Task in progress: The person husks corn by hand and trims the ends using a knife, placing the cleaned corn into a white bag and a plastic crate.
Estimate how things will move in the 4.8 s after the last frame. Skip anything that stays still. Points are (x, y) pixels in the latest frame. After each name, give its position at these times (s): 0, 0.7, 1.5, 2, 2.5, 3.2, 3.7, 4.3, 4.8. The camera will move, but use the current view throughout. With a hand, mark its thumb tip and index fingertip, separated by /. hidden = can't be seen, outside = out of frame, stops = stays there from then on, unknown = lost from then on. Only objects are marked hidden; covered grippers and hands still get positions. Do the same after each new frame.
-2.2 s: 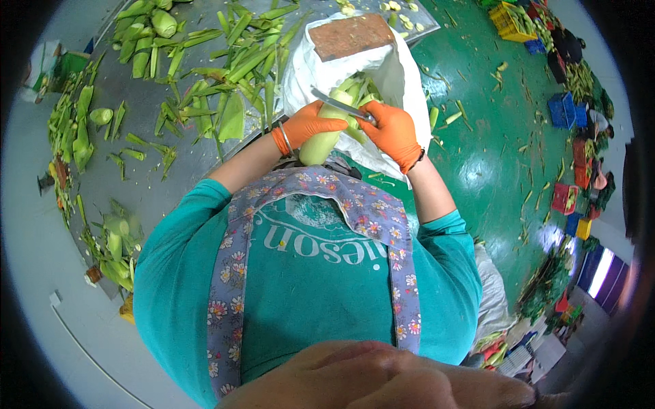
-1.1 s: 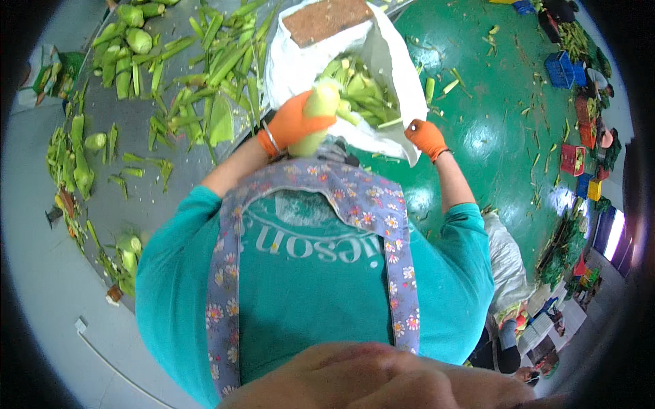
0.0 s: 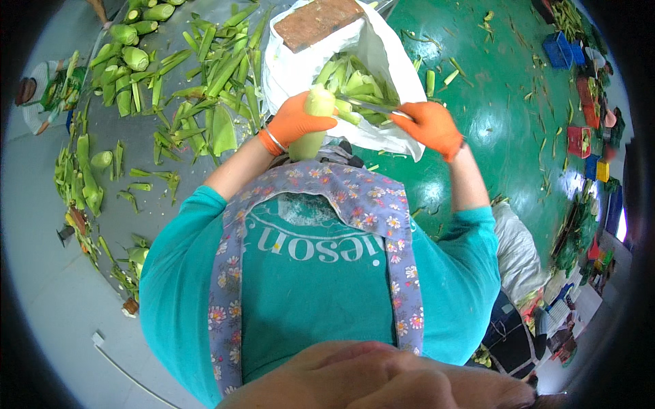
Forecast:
curved metal knife: (375, 106) (396, 108) (358, 90) (357, 84) (338, 114) (353, 82) (283, 100) (268, 89) (174, 136)
pale husked ear of corn: (312, 121) (312, 96) (329, 95) (319, 97) (339, 114) (271, 139) (241, 257) hidden hidden
green ear of corn: (138, 257) (138, 257) (138, 257) (138, 257) (138, 257) (138, 257) (138, 257) (140, 255) (128, 153)
left hand: (333, 123)/(334, 103) (329, 105)/(313, 87) (330, 74)/(326, 59) (326, 117)/(316, 78) (346, 133)/(339, 107) (286, 150)/(266, 141) (244, 249)/(237, 260) (150, 241)/(151, 253) (139, 156)/(148, 133)
right hand: (390, 119)/(392, 114) (400, 120)/(405, 115) (365, 109)/(345, 107) (354, 100)/(345, 100) (363, 127)/(367, 120) (367, 98)/(369, 91) (307, 113)/(300, 109) (289, 105)/(285, 100) (196, 139)/(173, 120)

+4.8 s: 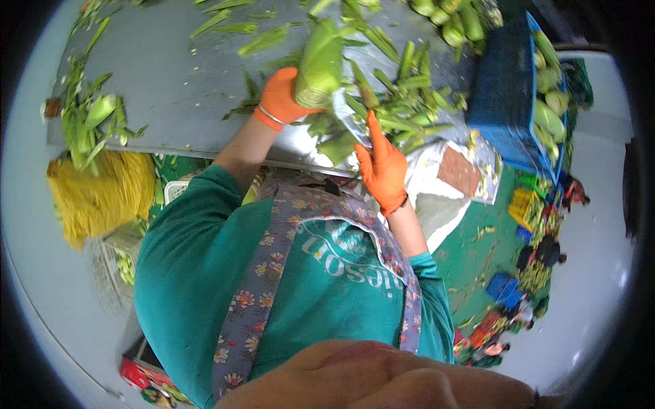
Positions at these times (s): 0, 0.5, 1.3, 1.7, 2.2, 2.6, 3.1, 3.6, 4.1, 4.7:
curved metal knife: (350, 118) (409, 154) (428, 193) (427, 198) (452, 199) (453, 208) (434, 176) (419, 164) (415, 167) (411, 142)
green ear of corn: (320, 65) (412, 183) (420, 212) (414, 220) (424, 205) (424, 213) (222, 212) hidden hidden hidden
green ear of corn: outside outside outside outside outside outside outside outside (351, 21) (388, 84)
left hand: (294, 63)/(326, 65) (408, 188)/(420, 155) (403, 206)/(410, 198) (396, 226)/(409, 204) (405, 202)/(411, 181) (405, 211)/(424, 186) (227, 211)/(218, 202) (316, 13)/outside (354, 50)/(347, 26) (386, 71)/(393, 78)
right hand: (359, 148)/(374, 117) (405, 188)/(428, 164) (415, 209)/(413, 193) (401, 214)/(405, 202) (418, 213)/(425, 212) (437, 222)/(443, 219) (420, 191)/(422, 186) (413, 181)/(416, 175) (404, 184)/(407, 180) (402, 169)/(426, 150)

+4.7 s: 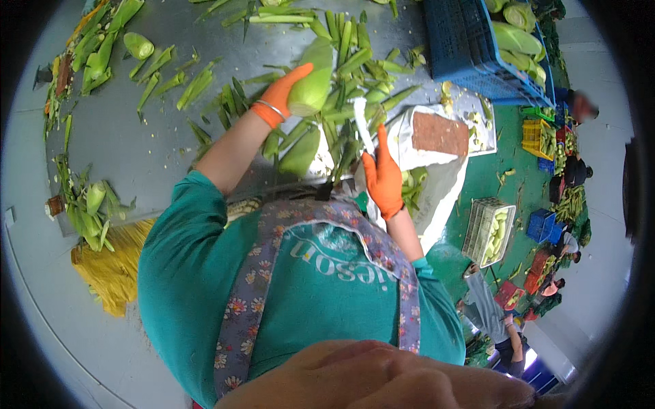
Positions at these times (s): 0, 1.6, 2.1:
curved metal knife: (363, 128) (387, 199) (449, 171)
green ear of corn: (312, 79) (388, 195) (365, 217)
left hand: (305, 67)/(319, 68) (391, 175)/(405, 179) (369, 191)/(388, 199)
right hand: (364, 159)/(384, 129) (391, 228)/(407, 198) (440, 195)/(448, 178)

